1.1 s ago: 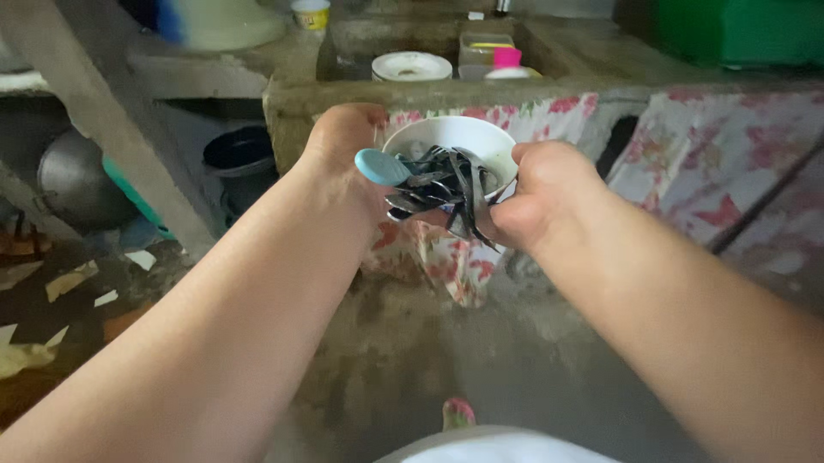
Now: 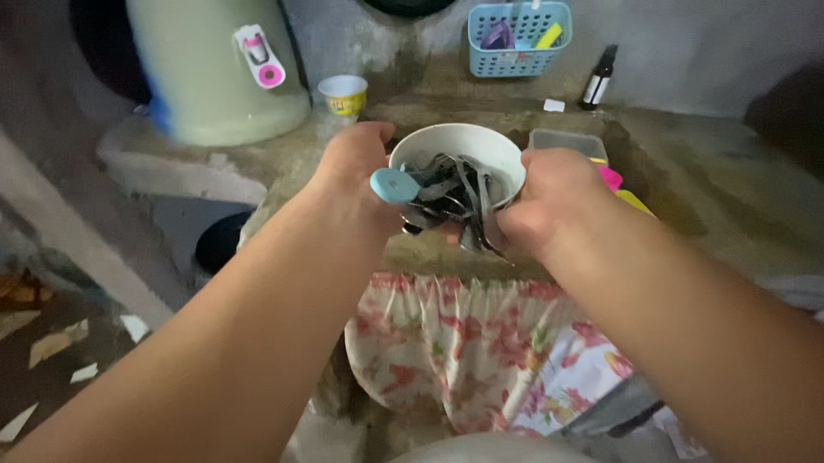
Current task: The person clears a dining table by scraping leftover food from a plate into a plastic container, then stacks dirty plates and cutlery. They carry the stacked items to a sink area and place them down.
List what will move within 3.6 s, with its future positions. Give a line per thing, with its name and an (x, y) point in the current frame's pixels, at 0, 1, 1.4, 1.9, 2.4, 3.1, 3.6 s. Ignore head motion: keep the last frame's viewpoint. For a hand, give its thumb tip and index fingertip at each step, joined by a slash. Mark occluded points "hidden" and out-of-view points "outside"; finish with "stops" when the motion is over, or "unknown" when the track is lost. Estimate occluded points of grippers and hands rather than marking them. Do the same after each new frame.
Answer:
white bowl filled with cutlery: (455, 177) (453, 116) (454, 123) (456, 117) (442, 128) (441, 145) (442, 155)
left hand: (381, 126)/(402, 139) (421, 86)/(444, 86) (424, 96)/(442, 98) (431, 88)/(450, 91) (412, 91)/(431, 111) (408, 101)/(436, 131) (417, 120)/(429, 148)
right hand: (530, 159)/(496, 153) (493, 98)/(472, 99) (488, 103)/(469, 107) (483, 96)/(463, 98) (471, 104)/(451, 114) (460, 124)/(444, 139) (465, 126)/(445, 139)

